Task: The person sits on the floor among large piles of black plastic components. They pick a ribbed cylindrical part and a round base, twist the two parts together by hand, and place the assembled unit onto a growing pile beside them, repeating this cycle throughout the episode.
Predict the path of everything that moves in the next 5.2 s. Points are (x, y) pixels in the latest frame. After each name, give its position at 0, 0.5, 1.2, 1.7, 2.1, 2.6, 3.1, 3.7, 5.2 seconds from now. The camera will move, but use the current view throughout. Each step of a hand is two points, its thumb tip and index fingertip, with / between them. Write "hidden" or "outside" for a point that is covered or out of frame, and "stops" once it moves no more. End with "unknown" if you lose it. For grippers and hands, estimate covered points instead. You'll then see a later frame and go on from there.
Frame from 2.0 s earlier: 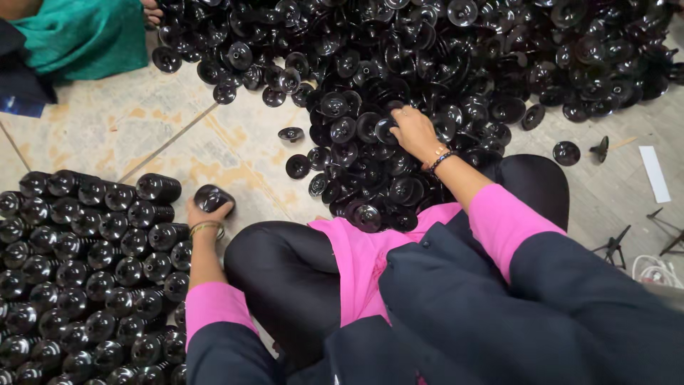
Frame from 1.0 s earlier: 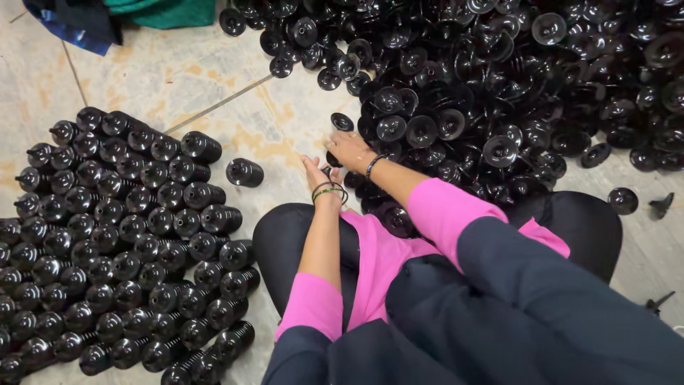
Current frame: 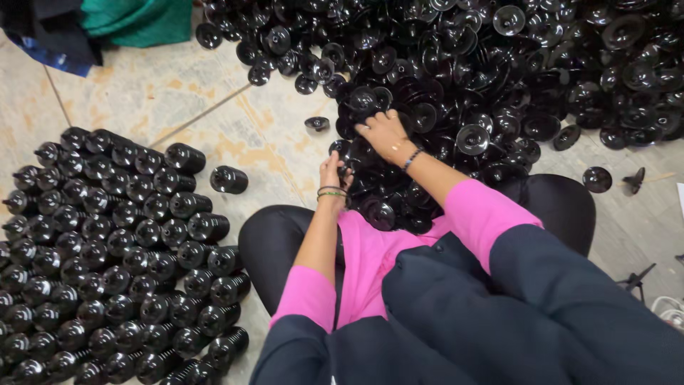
ribbed stack of black plastic discs: (343, 172) (361, 171) (330, 173) (353, 167) (325, 161) (331, 161) (363, 176) (346, 163) (327, 160)
glossy black plastic disc: (316, 124) (316, 124) (316, 124) (316, 124) (316, 124) (333, 124) hidden hidden hidden
left hand: (335, 146)/(340, 155) (344, 148)/(368, 153) (317, 148)/(317, 155) (347, 150)/(346, 151) (320, 145)/(310, 148) (317, 145)/(312, 149) (380, 180)/(369, 164) (351, 155)/(338, 153) (304, 146)/(303, 144)
right hand: (371, 134)/(359, 124) (377, 179)/(372, 161) (354, 150)/(354, 122) (363, 172)/(362, 161) (325, 121)/(317, 110) (334, 126)/(332, 115) (387, 181)/(382, 174) (397, 138)/(404, 127) (344, 159)/(342, 152)

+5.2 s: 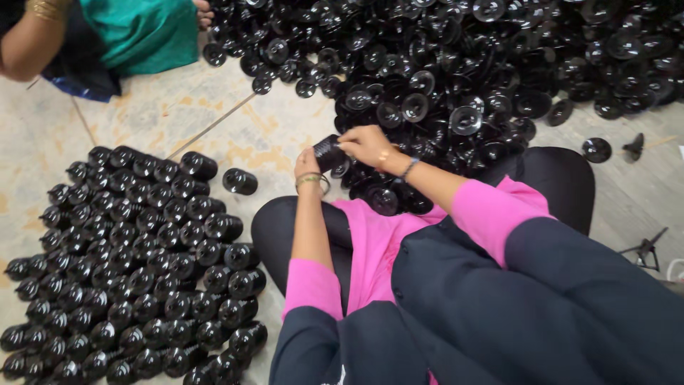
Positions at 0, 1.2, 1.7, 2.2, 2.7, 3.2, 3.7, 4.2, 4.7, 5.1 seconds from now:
ribbed stack of black plastic discs: (328, 153) (248, 190) stops
ribbed stack of black plastic discs: hidden hidden hidden (395, 179) (402, 196) (386, 186) (386, 183) (363, 184) (394, 192) (385, 190)
left hand: (304, 138)/(304, 137) (319, 152)/(306, 142) (360, 154)/(353, 156) (386, 164)/(387, 163) (383, 180)/(397, 176) (384, 172)/(380, 163) (373, 166)/(384, 164) (352, 163)/(355, 166) (411, 188)/(403, 179) (381, 173)/(382, 170)
right hand: (342, 146)/(339, 140) (319, 142)/(321, 141) (389, 135)/(388, 131) (413, 180)/(409, 177) (417, 202)/(414, 196) (411, 173)/(408, 161) (397, 192)/(397, 188) (385, 169)/(381, 166) (409, 189)/(406, 187) (452, 179)/(452, 173)

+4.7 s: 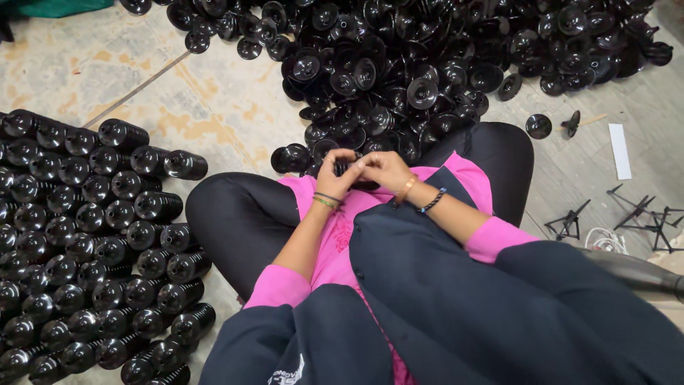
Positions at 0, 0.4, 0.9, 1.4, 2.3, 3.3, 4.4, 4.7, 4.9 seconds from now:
ribbed stack of black plastic discs: (344, 167) (335, 166) (333, 168) (342, 167) (338, 163) (318, 155) (334, 165) (321, 158) (322, 159)
left hand: (361, 163)/(353, 153) (329, 147)/(331, 144) (326, 150)/(329, 147) (344, 156)/(341, 150) (332, 148)/(331, 143) (310, 139)/(310, 136) (350, 171)/(334, 152) (328, 148)/(320, 139) (325, 147)/(318, 140)
right hand: (359, 164)/(356, 162) (403, 153)/(403, 147) (351, 173)/(345, 165) (359, 164)/(352, 160) (354, 170)/(355, 163) (348, 136)/(345, 117) (358, 158)/(357, 165) (389, 112)/(387, 99) (391, 127)/(392, 115)

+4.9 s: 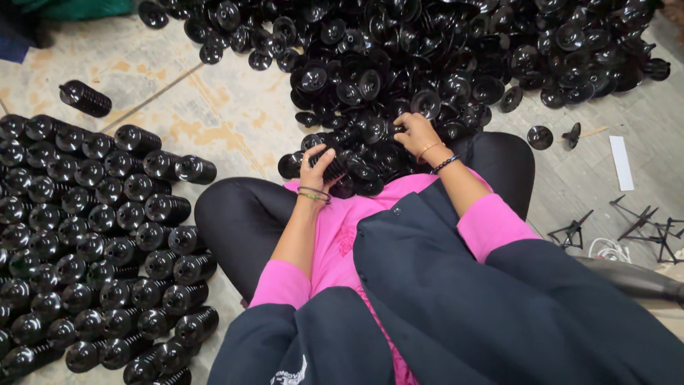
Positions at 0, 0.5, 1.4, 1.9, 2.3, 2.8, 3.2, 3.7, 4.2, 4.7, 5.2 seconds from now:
ribbed stack of black plastic discs: (327, 165) (338, 168) (324, 156) (333, 159) (340, 160) (346, 159) (310, 120) (243, 109) (207, 143) stops
left hand: (331, 153)/(324, 146) (345, 161)/(334, 150) (317, 147)/(313, 143) (329, 154)/(324, 146) (353, 168)/(335, 149) (345, 185)/(345, 152) (307, 132)/(321, 121) (261, 102)/(221, 102) (230, 136)/(210, 160) (344, 140)/(318, 139) (337, 129)/(338, 124)
right hand: (395, 135)/(395, 124) (366, 164)/(361, 157) (382, 107)/(381, 94) (362, 158)/(357, 140) (371, 162)/(363, 154) (361, 139)/(353, 136) (371, 131)/(366, 123) (379, 150)/(376, 145) (355, 154)/(350, 147) (350, 173)/(340, 157) (377, 151)/(378, 135)

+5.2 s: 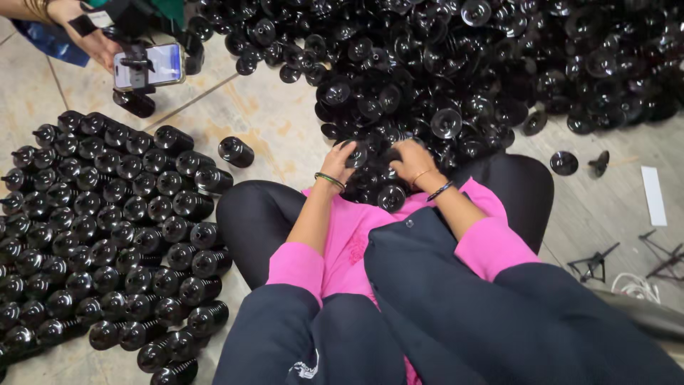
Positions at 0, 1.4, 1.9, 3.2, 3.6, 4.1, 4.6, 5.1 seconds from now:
ribbed stack of black plastic discs: (355, 157) (373, 173) (354, 178) (356, 180) (349, 174) (356, 174) stops
left hand: (355, 142)/(356, 137) (351, 161)/(367, 163) (344, 159)/(347, 159) (351, 162)/(349, 163) (340, 155)/(347, 159) (351, 161)/(351, 157) stops
right hand: (393, 165)/(394, 150) (372, 175)/(379, 152) (363, 176)/(360, 159) (381, 153)/(372, 134) (392, 148)/(398, 118) (372, 179)/(364, 157) (402, 154)/(408, 128) (376, 170)/(372, 158)

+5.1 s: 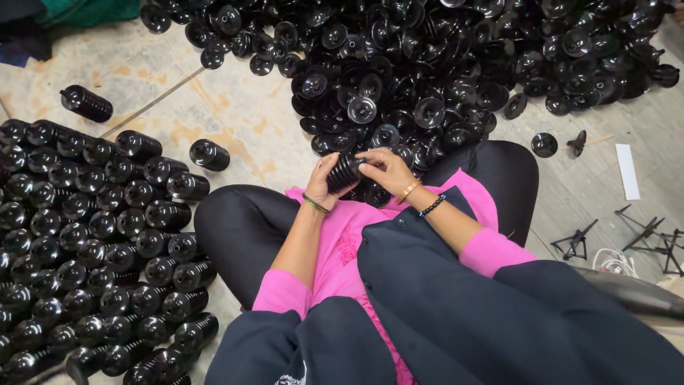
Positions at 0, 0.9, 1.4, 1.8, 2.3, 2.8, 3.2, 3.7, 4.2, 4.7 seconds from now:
ribbed stack of black plastic discs: (343, 172) (342, 169) (345, 169) (346, 175) (328, 171) (337, 165) (314, 159) (340, 167) (297, 143) (257, 147)
left hand: (332, 155)/(337, 154) (320, 155)/(336, 152) (320, 156)/(336, 152) (331, 159)/(336, 156) (325, 155)/(322, 154) (348, 167)/(331, 153) (309, 146)/(300, 149) (335, 160)/(328, 153) (268, 128)/(278, 129) (264, 144)/(243, 136)
right hand: (362, 168)/(357, 155) (356, 170)/(357, 155) (350, 174)/(358, 154) (344, 185)/(353, 157) (386, 131)/(383, 127) (363, 157)/(359, 152) (354, 163)/(356, 154) (367, 160)/(358, 149) (310, 131)/(305, 123) (259, 163)/(255, 126)

